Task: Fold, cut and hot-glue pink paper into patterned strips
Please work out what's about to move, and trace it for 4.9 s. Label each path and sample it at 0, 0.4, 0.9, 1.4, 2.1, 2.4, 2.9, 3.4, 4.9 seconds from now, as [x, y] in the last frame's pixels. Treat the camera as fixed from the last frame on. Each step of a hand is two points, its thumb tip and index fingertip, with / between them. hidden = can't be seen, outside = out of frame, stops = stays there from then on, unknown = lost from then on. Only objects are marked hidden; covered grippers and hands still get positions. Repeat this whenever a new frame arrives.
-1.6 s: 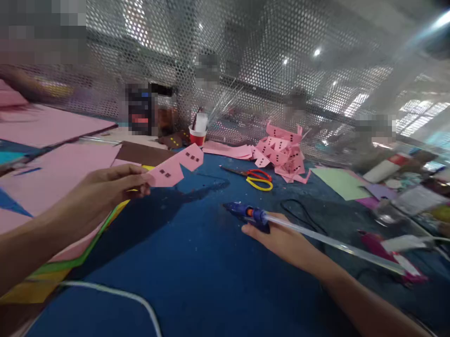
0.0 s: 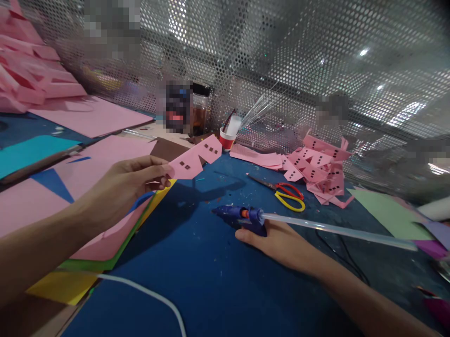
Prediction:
notched pink paper strip with dark squares: [196, 156] [196, 156] [197, 157] [206, 171] [230, 205] [231, 205] stops
blue hot glue gun: [245, 217] [244, 218] [249, 215] [261, 214] [260, 281] [260, 280] [257, 276] stops
left hand: [173, 168]/[172, 172] [173, 168]/[172, 172] [173, 170]/[172, 173] [183, 179]/[182, 183] [202, 212]/[197, 214] stops
right hand: [238, 231]/[235, 219] [238, 233]/[235, 225] [240, 230]/[238, 225] [246, 232]/[249, 229] [263, 289]/[263, 283] [264, 287]/[262, 281] [266, 281]/[259, 275] stops

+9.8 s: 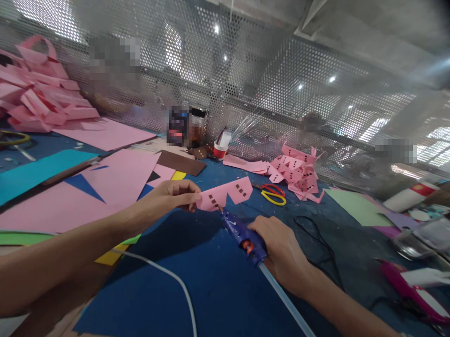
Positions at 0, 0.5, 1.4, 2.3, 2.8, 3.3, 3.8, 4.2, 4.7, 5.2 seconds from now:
blue hot glue gun: [246, 238] [247, 239] [248, 238] [243, 241] [242, 241] [242, 242] stops

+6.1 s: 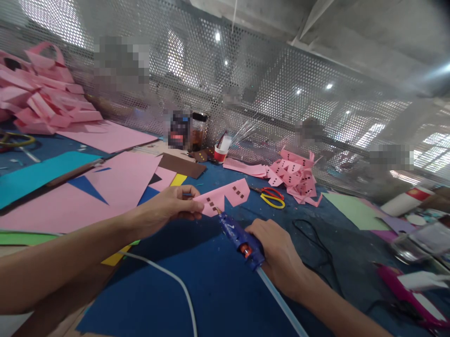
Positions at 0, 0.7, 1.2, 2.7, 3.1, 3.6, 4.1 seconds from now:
notched pink paper strip with dark squares: [222, 195] [222, 194] [220, 192] [253, 214] [262, 234] [249, 208] [246, 202]
blue hot glue gun: [243, 242] [244, 243] [249, 239] [285, 254] [285, 254] [264, 237] [293, 226]
left hand: [207, 206]/[198, 204] [206, 205]/[198, 204] [206, 199]/[197, 201] [234, 209]/[229, 210] [239, 223]/[235, 224] [228, 201]/[224, 206] [225, 195]/[222, 202]
right hand: [247, 243]/[245, 243] [247, 245]/[244, 243] [251, 238]/[248, 236] [286, 226]/[279, 221] [283, 210]/[270, 208] [278, 249]/[274, 235] [309, 241]/[305, 230]

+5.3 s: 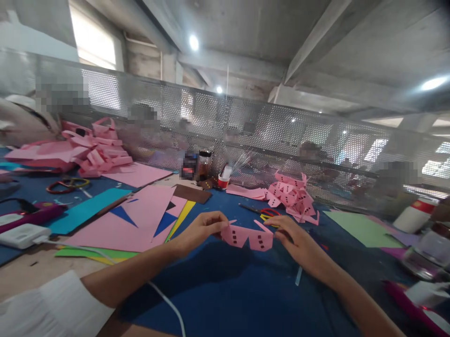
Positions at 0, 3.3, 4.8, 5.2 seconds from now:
notched pink paper strip with dark squares: [247, 236] [230, 243] [220, 227] [220, 227]
left hand: [230, 223]/[228, 230] [215, 216]/[220, 229] [205, 204]/[210, 212] [209, 209]/[213, 207]
right hand: [277, 232]/[266, 225] [258, 244]/[253, 243] [249, 230]/[243, 232] [248, 232]/[242, 233]

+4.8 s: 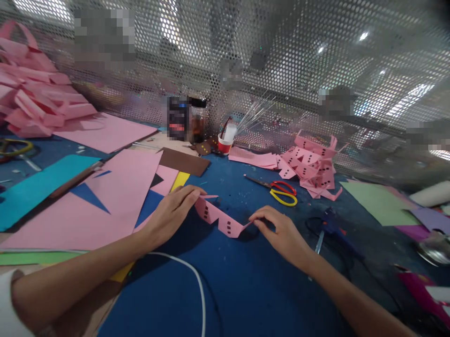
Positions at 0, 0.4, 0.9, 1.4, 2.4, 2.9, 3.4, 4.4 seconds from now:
notched pink paper strip with dark squares: [220, 217] [221, 219] [210, 203] [220, 193] stops
left hand: [198, 189]/[206, 195] [204, 198]/[210, 190] [245, 229]/[244, 228] [242, 224]/[241, 224] [244, 225]/[243, 231] [242, 223]/[242, 226] [243, 221]/[243, 224] [243, 223]/[246, 226]
right hand: [258, 220]/[250, 221] [257, 221]/[249, 222] [255, 225]/[249, 225] [254, 223]/[250, 223] [250, 227]/[246, 229] [250, 227]/[248, 224] [255, 220]/[253, 220] [249, 228]/[247, 225]

